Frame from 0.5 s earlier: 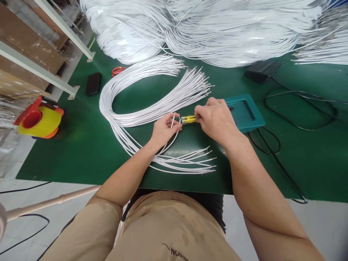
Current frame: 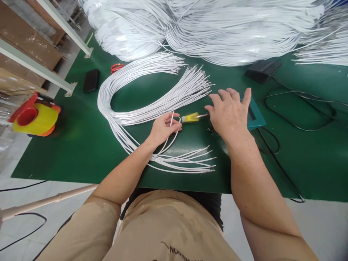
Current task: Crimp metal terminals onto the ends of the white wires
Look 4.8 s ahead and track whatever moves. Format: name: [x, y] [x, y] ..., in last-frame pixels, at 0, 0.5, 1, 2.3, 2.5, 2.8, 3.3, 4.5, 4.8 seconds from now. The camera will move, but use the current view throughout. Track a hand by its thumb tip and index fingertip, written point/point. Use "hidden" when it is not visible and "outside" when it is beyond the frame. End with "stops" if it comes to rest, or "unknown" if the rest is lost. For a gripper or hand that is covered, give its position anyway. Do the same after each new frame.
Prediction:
white wire: [172, 141] [162, 141] [166, 148] [169, 140] [169, 139] [169, 140] [171, 141] stops
left hand: [182, 125]/[179, 117] [177, 122]/[175, 117] [183, 129]/[180, 130] [181, 121]/[169, 122] [179, 121]/[175, 111] [179, 121]/[181, 113] [180, 123]/[179, 113] [182, 126]/[181, 118] [181, 125]/[179, 117]
right hand: [209, 102]/[209, 97] [168, 145]/[171, 150] [174, 120]/[177, 121] [179, 109]/[177, 118] [179, 110]/[177, 116] [179, 116]/[177, 119] [180, 116]/[178, 122] [197, 113]/[194, 111] [209, 104]/[209, 97]

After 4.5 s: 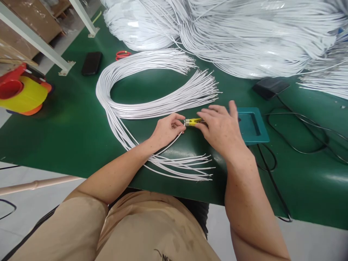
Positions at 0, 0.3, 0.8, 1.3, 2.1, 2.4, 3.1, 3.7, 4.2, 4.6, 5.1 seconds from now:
white wire: [172, 143] [172, 143] [169, 150] [181, 161] hidden hidden hidden hidden hidden hidden hidden
white wire: hidden hidden hidden hidden hidden hidden [172, 151] [178, 143] stops
left hand: [184, 129]/[185, 121] [184, 128]/[182, 119] [185, 130]/[183, 126] [187, 158]/[194, 143] [194, 163]/[199, 158] [198, 168]/[195, 166] [183, 133]/[179, 113] [190, 128]/[187, 101] [188, 128]/[186, 106] [188, 127]/[186, 113] [187, 127]/[187, 114]
right hand: [203, 119]/[199, 116] [216, 112]/[217, 104] [284, 108]/[273, 109] [269, 110]/[260, 112] [268, 107]/[255, 112] [267, 109]/[256, 113] unknown

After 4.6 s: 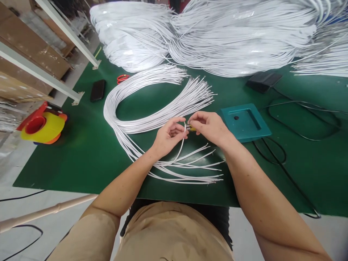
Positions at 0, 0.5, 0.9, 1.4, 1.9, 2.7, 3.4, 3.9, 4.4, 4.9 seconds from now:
white wire: [181, 149] [180, 149] [179, 149] [180, 150] [179, 150] [185, 162] hidden hidden hidden hidden
left hand: [187, 133]/[184, 120] [187, 133]/[185, 121] [186, 132]/[183, 121] [186, 135]/[185, 125] [184, 136]/[183, 127] [192, 149]/[190, 143] [213, 164]/[209, 163] [188, 129]/[185, 131] [186, 128]/[183, 113] [183, 130]/[186, 120]
right hand: [191, 122]/[188, 124] [190, 123]/[188, 128] [201, 125]/[199, 125] [202, 123]/[199, 125] [212, 113]/[210, 108] [255, 101]/[248, 104] [251, 103]/[245, 105] [243, 90]/[232, 93] [188, 123]/[181, 123] [187, 123]/[186, 128]

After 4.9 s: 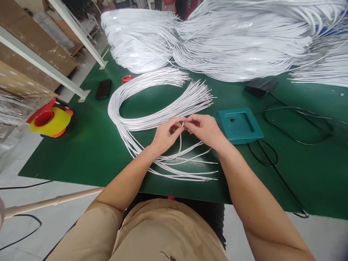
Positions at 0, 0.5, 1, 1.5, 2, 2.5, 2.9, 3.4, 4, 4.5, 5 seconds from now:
white wire: [181, 145] [181, 146] [182, 147] [182, 148] [183, 148] [180, 148] [179, 150] [187, 151] [187, 151] hidden hidden
left hand: [182, 129]/[185, 120] [183, 130]/[184, 122] [184, 132]/[185, 124] [183, 133]/[186, 125] [184, 133]/[185, 124] [182, 132]/[181, 124] [185, 136]/[185, 128] [174, 161]/[177, 145] [134, 156]/[133, 151] [138, 174]/[137, 165] [163, 147]/[162, 133]
right hand: [187, 122]/[185, 127] [199, 126]/[197, 127] [205, 124]/[200, 130] [205, 124]/[200, 130] [203, 124]/[199, 128] [215, 110]/[217, 108] [257, 103]/[249, 107] [252, 105]/[244, 109] [249, 106]/[244, 110] stops

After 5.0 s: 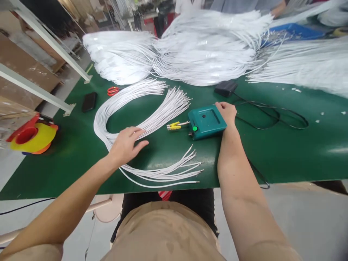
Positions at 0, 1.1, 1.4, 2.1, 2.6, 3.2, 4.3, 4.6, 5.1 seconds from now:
bunch of white wires: hidden [135, 97] [117, 85] [160, 138] [155, 132] [153, 131] [152, 132] [153, 132] [155, 133]
left hand: [148, 146]/[146, 134] [144, 103]/[140, 105] [125, 71]/[127, 73] [168, 126]/[168, 127] [163, 122]/[162, 124] [164, 126]/[159, 126] [162, 127]/[158, 125] [162, 128]/[161, 119] [162, 129]/[163, 121]
right hand: [216, 104]/[214, 108] [218, 104]/[214, 108] [217, 105]/[214, 108] [198, 96]/[195, 100] [161, 118]/[164, 121] [159, 120]/[161, 124] [160, 118]/[163, 124] [160, 121]/[162, 124] [173, 123]/[173, 122]

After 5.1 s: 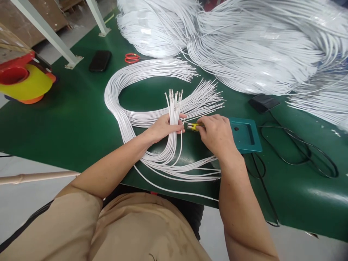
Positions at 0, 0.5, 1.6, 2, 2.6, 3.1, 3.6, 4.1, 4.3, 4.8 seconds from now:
left hand: [185, 127]/[186, 118] [186, 130]/[187, 121] [186, 125]/[184, 116] [187, 127]/[186, 122] [189, 129]/[181, 125] [192, 132]/[183, 125] [188, 131]/[181, 125] [188, 131]/[189, 117] [188, 131]/[191, 118] [187, 131]/[187, 119]
right hand: [199, 124]/[197, 123] [204, 125]/[199, 124] [175, 146]/[177, 151] [187, 132]/[187, 139] [184, 122]/[185, 124] [191, 115]/[189, 122] [192, 117]/[191, 124] [192, 125]/[191, 128] [195, 117]/[189, 123] [195, 124]/[192, 125]

